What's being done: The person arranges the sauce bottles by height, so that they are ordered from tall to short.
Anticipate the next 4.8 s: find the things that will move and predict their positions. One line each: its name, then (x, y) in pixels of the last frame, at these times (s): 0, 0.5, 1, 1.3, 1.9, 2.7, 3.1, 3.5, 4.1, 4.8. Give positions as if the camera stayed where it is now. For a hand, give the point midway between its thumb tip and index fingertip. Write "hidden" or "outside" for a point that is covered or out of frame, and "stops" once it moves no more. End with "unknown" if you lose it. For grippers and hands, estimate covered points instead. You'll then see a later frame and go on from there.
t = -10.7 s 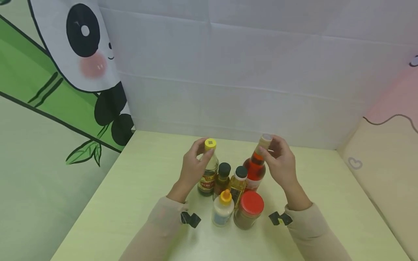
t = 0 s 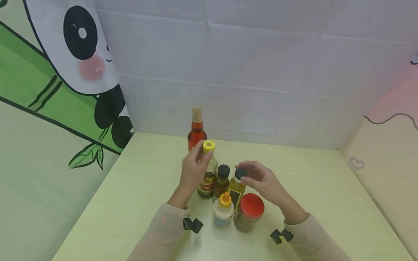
clear bottle with yellow cap: (210, 172) (210, 172) (210, 172) (213, 168) (213, 167) (208, 169) (210, 164) (212, 160) (214, 155) (215, 152)
left hand: (205, 147) (202, 148) (205, 146) (207, 143) (209, 141) (205, 141) (206, 137) (207, 132) (208, 127) (212, 124)
right hand: (233, 173) (230, 178) (232, 175) (235, 171) (236, 171) (229, 182) stops

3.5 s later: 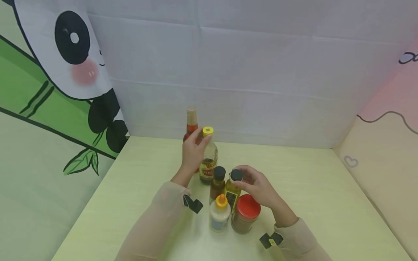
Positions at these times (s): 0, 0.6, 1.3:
clear bottle with yellow cap: (209, 158) (210, 153) (212, 150)
left hand: (203, 131) (203, 126) (207, 123)

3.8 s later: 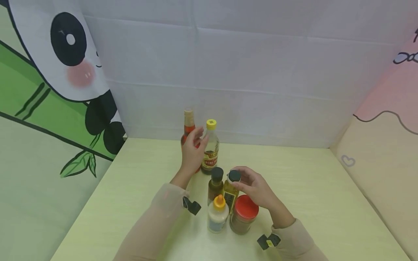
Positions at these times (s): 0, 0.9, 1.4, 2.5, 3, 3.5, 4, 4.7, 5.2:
square yellow oil bottle with dark cap: (231, 193) (231, 193) (231, 193) (231, 193) (231, 193) (232, 187) (232, 186) (235, 178) (235, 171)
left hand: (200, 132) (201, 140) (202, 149) (207, 164) (210, 167) stops
right hand: (226, 178) (226, 173) (226, 173) (226, 173) (226, 172) (225, 173) (228, 170) (230, 160) (231, 153)

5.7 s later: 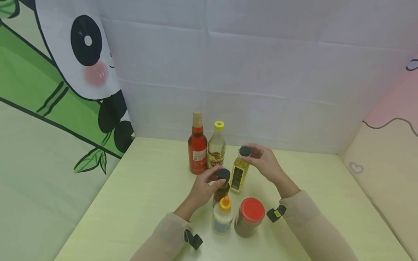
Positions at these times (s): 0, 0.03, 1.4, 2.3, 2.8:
square yellow oil bottle with dark cap: (240, 171) (240, 170) (233, 156) (234, 151) (234, 150)
left hand: (218, 173) (218, 173) (220, 171) (223, 167) (224, 165)
right hand: (235, 153) (235, 152) (229, 137) (229, 134) (228, 133)

